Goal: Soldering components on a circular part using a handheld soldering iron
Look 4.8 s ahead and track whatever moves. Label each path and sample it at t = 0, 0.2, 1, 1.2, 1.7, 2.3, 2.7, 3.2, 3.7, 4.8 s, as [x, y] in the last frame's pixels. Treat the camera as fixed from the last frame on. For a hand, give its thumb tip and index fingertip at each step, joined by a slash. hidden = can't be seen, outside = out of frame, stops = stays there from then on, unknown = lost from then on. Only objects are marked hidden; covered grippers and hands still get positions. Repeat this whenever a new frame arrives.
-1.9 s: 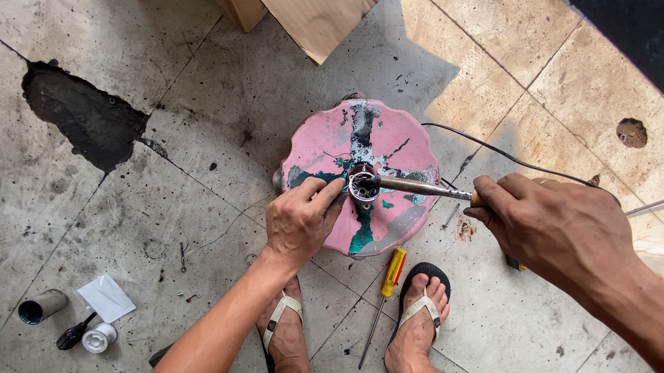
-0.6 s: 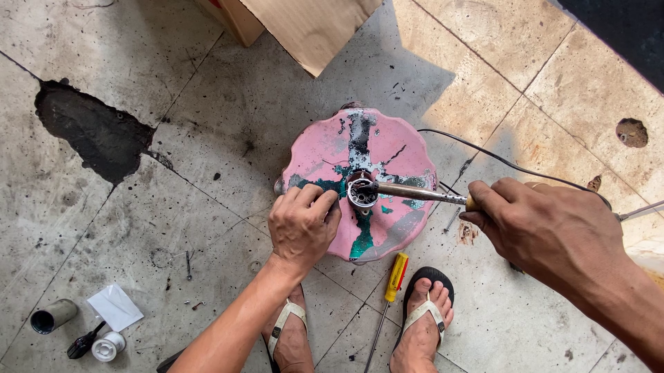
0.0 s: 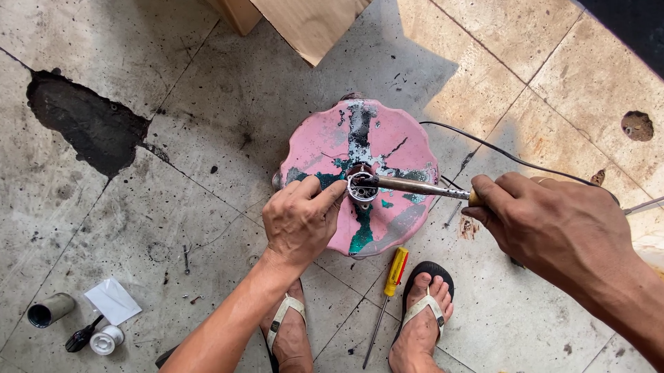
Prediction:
thin solder wire: [245, 211] [248, 214] [253, 213] [253, 211] [253, 212] [256, 201] [257, 196] [257, 197] [257, 200] [258, 186]
left hand: [338, 189]/[340, 182] [339, 191]/[337, 188] [341, 190]/[339, 187] [339, 192]/[337, 187] [339, 192]/[337, 185] [341, 186]/[331, 199] [343, 187]/[332, 203] [343, 188]/[335, 198] [341, 190]/[333, 201] [337, 187]/[331, 202]

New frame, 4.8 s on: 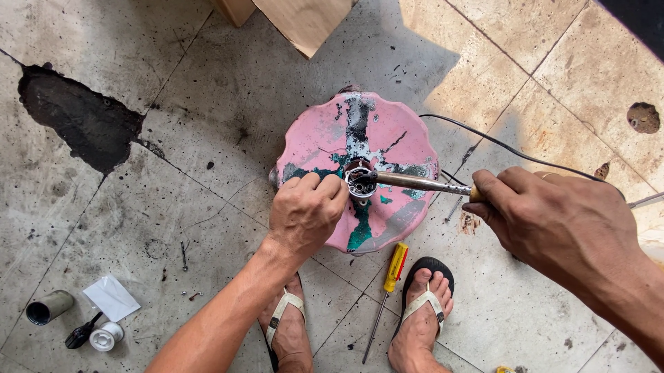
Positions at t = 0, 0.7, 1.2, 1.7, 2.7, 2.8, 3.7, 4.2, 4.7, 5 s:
soldering iron with yellow handle: [440, 186] [521, 163] [528, 143] [500, 175] [496, 177] [445, 177] [470, 170] [475, 213] [464, 189] [459, 193]
thin solder wire: [254, 180] [249, 189] [248, 192] [230, 214] [360, 225] [370, 239] [333, 219] [322, 197] [239, 205] [241, 197]
left hand: [336, 181]/[330, 196] [319, 180]/[320, 179] [314, 187]/[318, 183] [318, 183]/[324, 182] [350, 236]/[353, 228] [361, 246]/[362, 242] [309, 219]/[315, 217] [315, 201]/[314, 192] [325, 199]/[329, 191] [328, 196]/[329, 190]
right hand: [474, 202]/[508, 192] [541, 177]/[558, 189] [557, 162]/[556, 160] [519, 192]/[526, 197] [446, 275]/[448, 226] [406, 272]/[411, 227] [417, 241]/[421, 233] [521, 230]/[524, 203] [523, 218]/[523, 180] [516, 213]/[513, 184]

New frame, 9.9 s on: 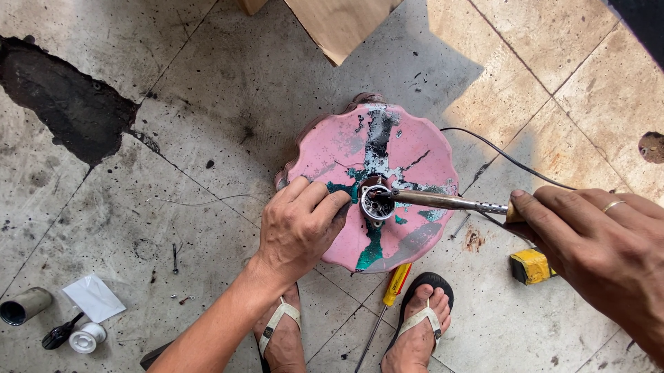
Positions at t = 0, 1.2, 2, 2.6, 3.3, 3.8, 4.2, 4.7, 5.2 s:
soldering iron with yellow handle: [468, 205] [503, 215] [519, 177] [537, 175] [541, 190] [509, 239] [505, 239] [506, 164] [515, 160]
right hand: [519, 223]/[526, 199] [557, 216]/[565, 197] [548, 195]/[554, 184] [564, 194]/[567, 168] [557, 230]/[571, 210] [542, 257]/[525, 238] [539, 256]/[525, 237] [533, 188]/[532, 158] [547, 183]/[554, 175]

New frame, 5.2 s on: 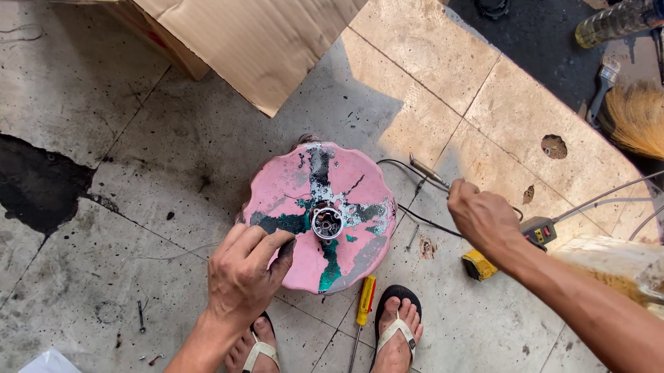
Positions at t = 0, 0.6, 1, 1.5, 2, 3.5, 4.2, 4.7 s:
soldering iron with yellow handle: [440, 180] [456, 215] [446, 248] [427, 232] [414, 223] [409, 227] [401, 230] [402, 228]
thin solder wire: [205, 246] [197, 257] [198, 253] [197, 254] [198, 255] [203, 256] stops
right hand: [467, 194]/[471, 187] [476, 248]/[467, 241] [471, 282]/[457, 266] [456, 261]/[453, 248] [453, 234]/[447, 214] [457, 236]/[441, 217] [456, 239]/[436, 221] [456, 237]/[437, 222]

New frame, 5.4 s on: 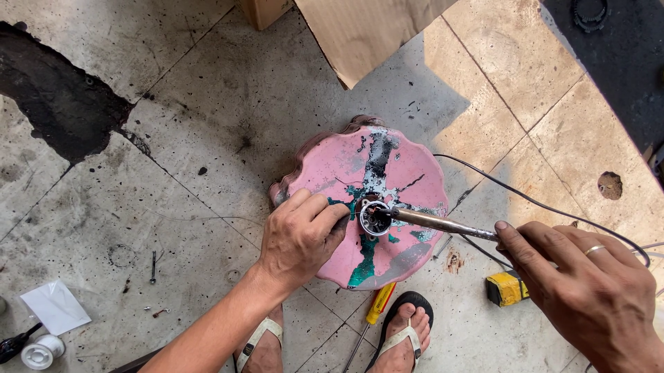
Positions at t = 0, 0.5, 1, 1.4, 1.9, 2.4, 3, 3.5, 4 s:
thin solder wire: [247, 218] [246, 218] [247, 218] [245, 219] [263, 245] [266, 244] [252, 209] [252, 208] [255, 189]
left hand: [341, 216]/[343, 210] [341, 218]/[343, 210] [340, 218]/[342, 211] [340, 217]/[342, 210] [354, 241]/[359, 228] [355, 248]/[360, 233] [347, 221]/[346, 222] [346, 218]/[346, 215] [345, 208]/[347, 212]
right hand: [519, 249]/[506, 229] [519, 251]/[509, 228] [516, 261]/[504, 238] [521, 264]/[504, 241] [517, 257]/[508, 239] [513, 246]/[506, 236] [511, 244]/[503, 235] [511, 245]/[505, 234] [515, 248]/[505, 232]

